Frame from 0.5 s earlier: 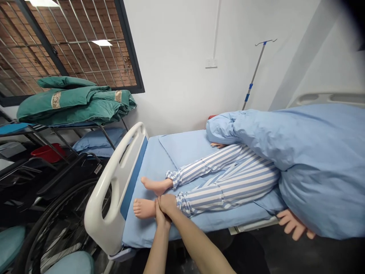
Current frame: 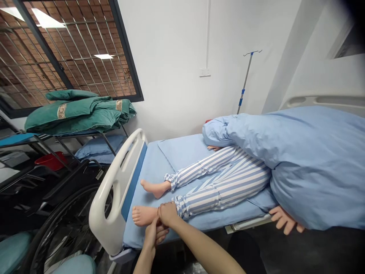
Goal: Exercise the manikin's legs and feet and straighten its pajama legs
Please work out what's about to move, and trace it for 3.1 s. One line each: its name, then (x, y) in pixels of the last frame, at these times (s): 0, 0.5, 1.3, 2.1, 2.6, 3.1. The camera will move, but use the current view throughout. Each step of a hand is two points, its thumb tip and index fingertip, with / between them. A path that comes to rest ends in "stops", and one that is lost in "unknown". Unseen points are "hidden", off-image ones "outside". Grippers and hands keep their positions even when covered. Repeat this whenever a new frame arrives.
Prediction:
right hand: (160, 210)/(161, 210) (154, 197)/(155, 185) stops

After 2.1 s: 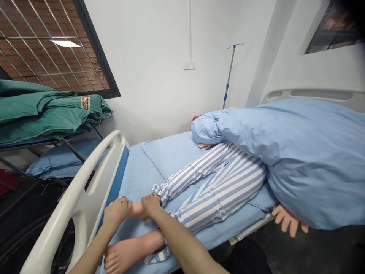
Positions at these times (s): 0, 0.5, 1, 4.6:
manikin's right foot: (135, 209) (136, 208) (133, 209) (141, 213)
left hand: (126, 205)/(126, 206) (127, 198)/(127, 201) (123, 210)/(121, 206) (107, 243)/(112, 244)
right hand: (143, 221)/(143, 201) (144, 220)/(144, 200) (143, 221)/(144, 202) (147, 235)/(149, 236)

